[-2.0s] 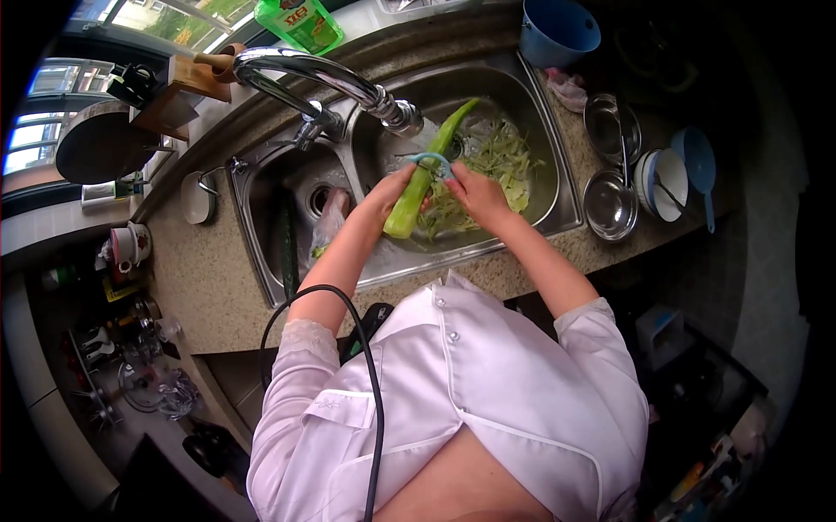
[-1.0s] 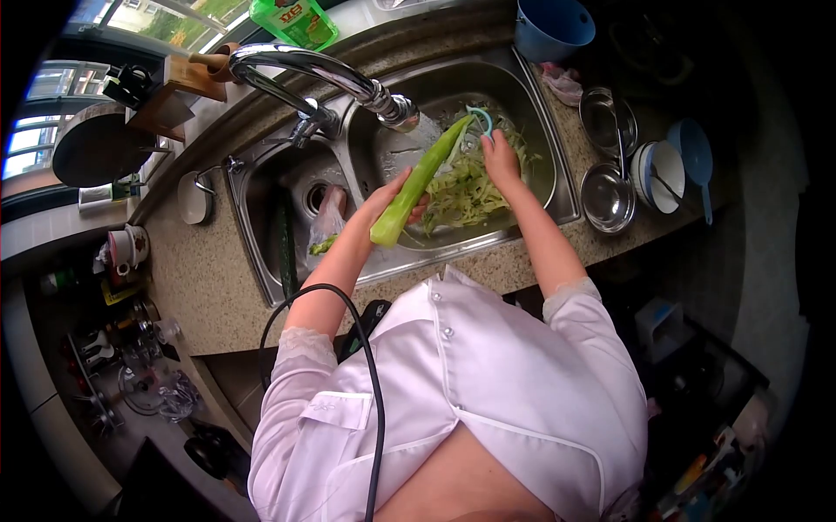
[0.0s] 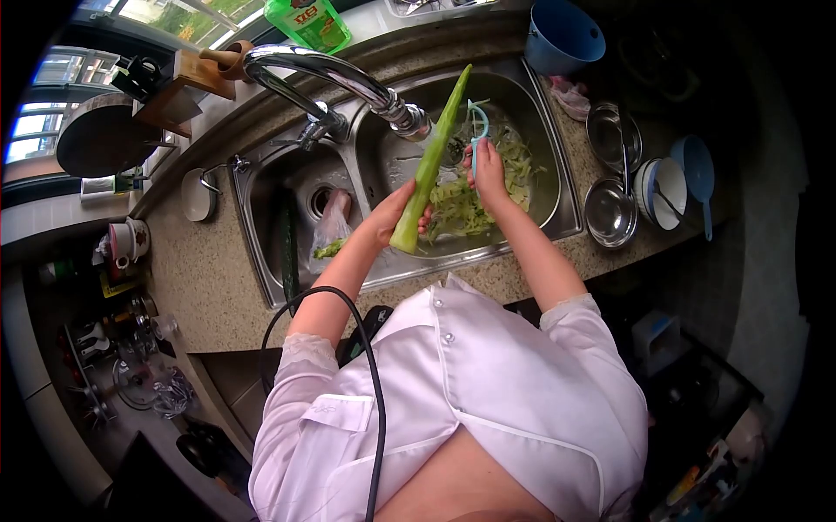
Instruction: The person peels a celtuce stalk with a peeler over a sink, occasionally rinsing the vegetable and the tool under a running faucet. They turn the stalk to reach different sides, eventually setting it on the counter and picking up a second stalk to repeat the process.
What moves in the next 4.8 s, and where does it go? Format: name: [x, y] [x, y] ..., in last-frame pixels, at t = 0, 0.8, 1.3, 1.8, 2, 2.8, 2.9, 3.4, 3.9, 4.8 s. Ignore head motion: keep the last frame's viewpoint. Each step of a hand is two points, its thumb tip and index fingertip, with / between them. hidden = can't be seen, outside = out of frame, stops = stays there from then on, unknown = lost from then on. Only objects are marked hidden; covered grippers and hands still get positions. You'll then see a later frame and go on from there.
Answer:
smooth peeled celtuce stalk: [432, 159] [427, 173] [432, 180] [431, 191] [433, 188] [434, 185] [426, 183] [422, 190] [433, 179] [435, 185]
light blue peeler: [479, 132] [496, 152] [451, 166] [489, 153] [438, 196] [471, 143] [467, 130] [457, 144] [482, 134] [438, 193]
left hand: [415, 182]/[430, 190] [409, 190]/[428, 206] [408, 188]/[428, 210] [411, 204]/[427, 196] [411, 200]/[428, 202] [426, 216]/[427, 192] [418, 215]/[416, 190] [408, 222]/[415, 199] [422, 210]/[429, 187] [427, 223]/[428, 192]
right hand: [482, 139]/[468, 152] [494, 161]/[488, 172] [456, 183]/[466, 179] [484, 168]/[486, 179] [452, 203]/[460, 201] [451, 150]/[457, 156] [446, 142]/[454, 144] [440, 140]/[442, 147] [476, 146]/[472, 156] [454, 199]/[464, 195]

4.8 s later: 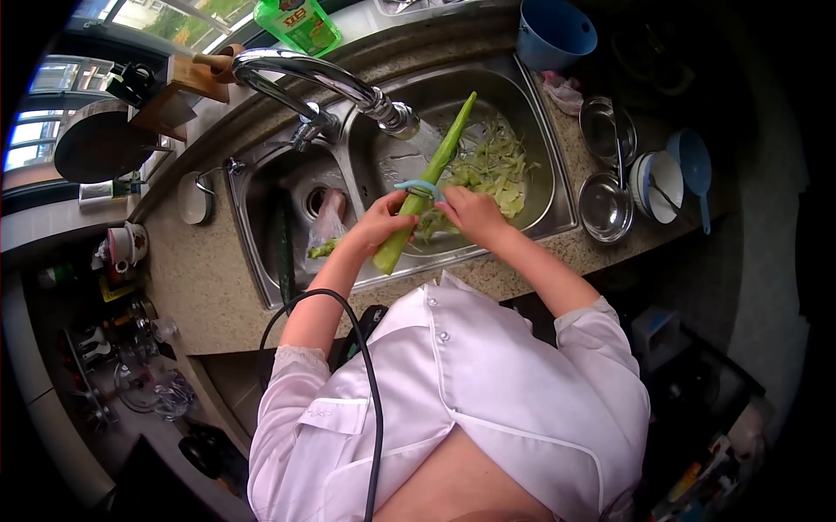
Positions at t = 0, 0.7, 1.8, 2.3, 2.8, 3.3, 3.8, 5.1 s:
smooth peeled celtuce stalk: [426, 183] [418, 195] [407, 212] [405, 216] [392, 221] [393, 213] [393, 217] [391, 199]
light blue peeler: [430, 191] [454, 153] [466, 149] [470, 136] [481, 109] [458, 133] [449, 145] [483, 139]
left hand: [418, 221]/[420, 190] [404, 230]/[413, 203] [389, 235]/[404, 226] [386, 241]/[402, 235] [374, 262]/[379, 238] [380, 253]/[384, 227] [379, 259]/[380, 230] [369, 257]/[364, 223]
right hand: [446, 196]/[456, 192] [434, 152]/[440, 157] [466, 169]/[475, 176] [466, 138]/[467, 151] [457, 105]/[459, 110] [456, 148]/[464, 148] [453, 161]/[466, 158] [482, 152]/[494, 151]

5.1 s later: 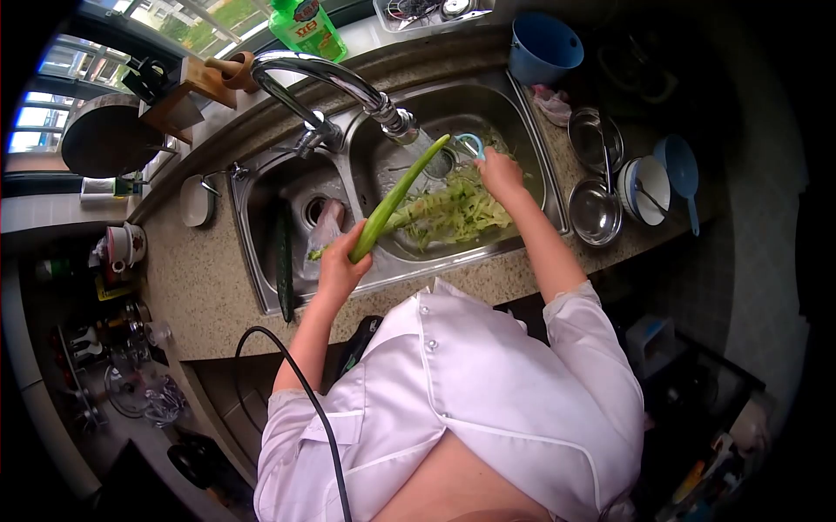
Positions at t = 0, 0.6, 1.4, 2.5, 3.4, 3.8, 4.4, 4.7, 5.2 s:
smooth peeled celtuce stalk: [391, 201] [369, 199] [383, 190] [349, 174] [368, 170] [363, 166] [371, 150] [350, 165] [348, 170]
light blue peeler: [477, 149] [431, 127] [456, 147] [452, 157] [462, 146] [487, 160] [486, 170] [486, 146] [422, 152]
left hand: [369, 257]/[364, 223] [357, 255]/[348, 221] [361, 246]/[352, 217] [399, 204]/[391, 183] [403, 151]/[400, 147] [402, 150]/[395, 143] [398, 130]/[400, 131] [372, 148]/[374, 151] [382, 155]/[387, 162]
right hand: [476, 160]/[487, 160] [426, 138]/[429, 149] [452, 146]/[454, 157] [447, 158]/[453, 166] [463, 158]/[471, 159] [481, 166]/[484, 172] [479, 171]/[480, 174] [476, 159]/[481, 157] [407, 176]/[411, 138]

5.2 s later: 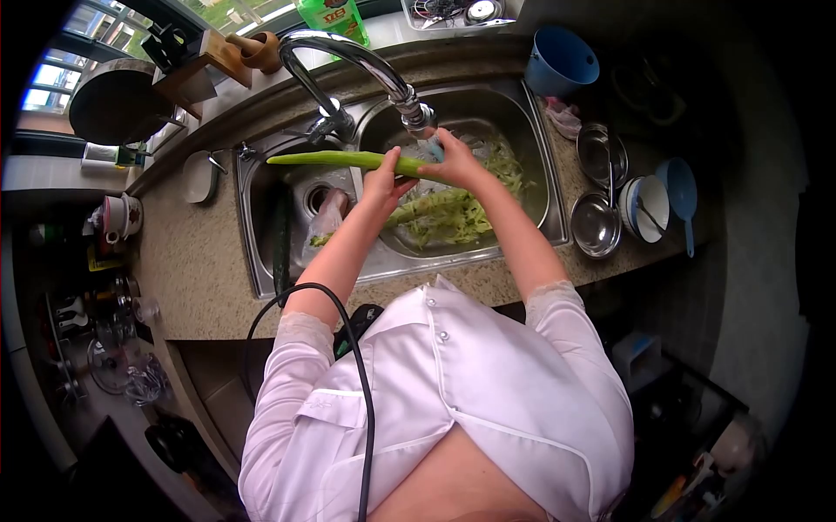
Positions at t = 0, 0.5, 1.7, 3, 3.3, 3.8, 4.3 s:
smooth peeled celtuce stalk: [359, 159] [420, 150] [594, 187] [603, 189] [603, 170] [604, 186] [604, 186]
rough leaf-scarred celtuce stalk: [402, 213] [402, 213] [402, 213] [402, 213] [402, 213] [396, 204] [385, 168]
light blue peeler: [436, 149] [490, 174] [614, 226] [620, 214] [604, 202] [491, 204] [478, 151]
left hand: [396, 148]/[399, 156] [448, 156]/[445, 162] [425, 150]/[431, 152] [421, 126]/[426, 130] [423, 156]/[423, 158] [416, 214]/[402, 206] [405, 176]/[415, 162]
right hand: [419, 171]/[427, 134] [473, 191]/[485, 187] [590, 237]/[601, 232] [598, 222]/[616, 223] [591, 209]/[599, 211] [485, 217]/[490, 215] [463, 177]/[473, 158]

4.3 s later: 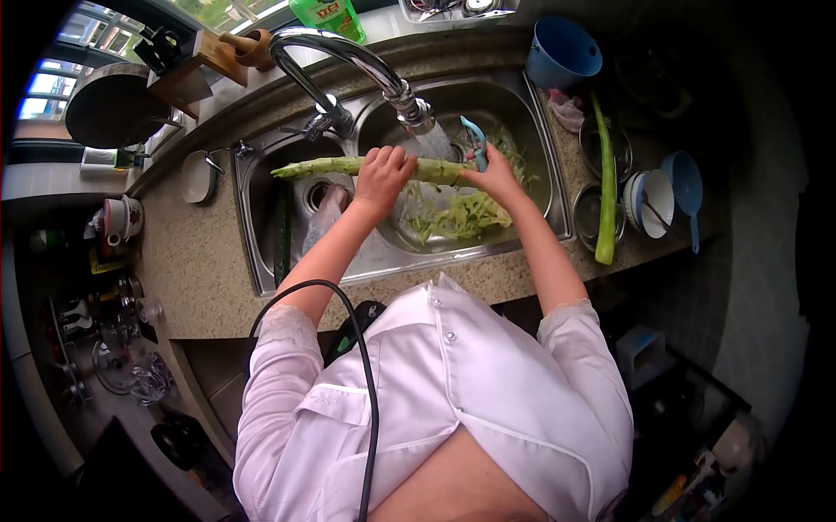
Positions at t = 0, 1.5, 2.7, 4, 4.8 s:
rough leaf-scarred celtuce stalk: [381, 166] [474, 84] [424, 179] [429, 156] [449, 174]
light blue peeler: [478, 145] [475, 123] [461, 201] [442, 183] [472, 186]
left hand: [403, 172]/[413, 158] [395, 156]/[392, 154] [407, 216]/[401, 209] [355, 147]/[332, 138] [423, 198]/[437, 201]
right hand: [464, 172]/[473, 152] [451, 117]/[464, 106] [454, 182]/[449, 190] [435, 145]/[434, 155] [473, 204]/[479, 207]

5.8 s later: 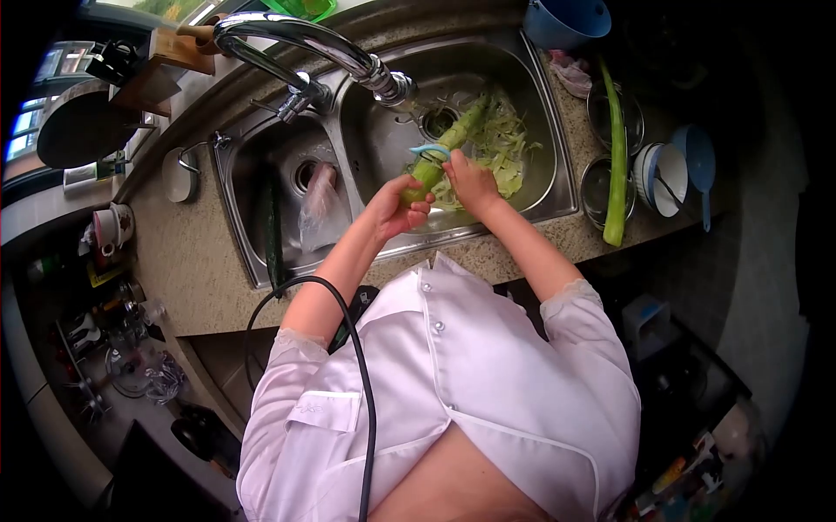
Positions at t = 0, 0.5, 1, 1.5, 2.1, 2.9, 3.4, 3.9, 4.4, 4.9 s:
rough leaf-scarred celtuce stalk: [447, 145] [450, 145] [443, 150] [449, 149] [451, 157] [446, 151] [446, 159] [435, 143] [428, 133] [432, 147]
light blue peeler: [438, 153] [437, 163] [458, 135] [485, 127] [481, 128] [439, 169] [485, 123] [438, 140] [424, 133] [481, 125]
left hand: [416, 184]/[428, 187] [420, 194]/[427, 190] [413, 194]/[419, 186] [416, 195]/[422, 187] [427, 201]/[426, 195] [421, 199]/[421, 192] [415, 208]/[415, 197] [415, 194]/[413, 186] [400, 189]/[397, 183] [400, 202]/[399, 193]
right hand: [443, 164]/[454, 163] [443, 177]/[454, 177] [460, 151]/[468, 155] [483, 137]/[488, 143] [475, 144]/[484, 146] [448, 189]/[453, 189] [486, 134]/[491, 142] [443, 155]/[452, 155] [429, 147]/[439, 147] [482, 139]/[488, 147]

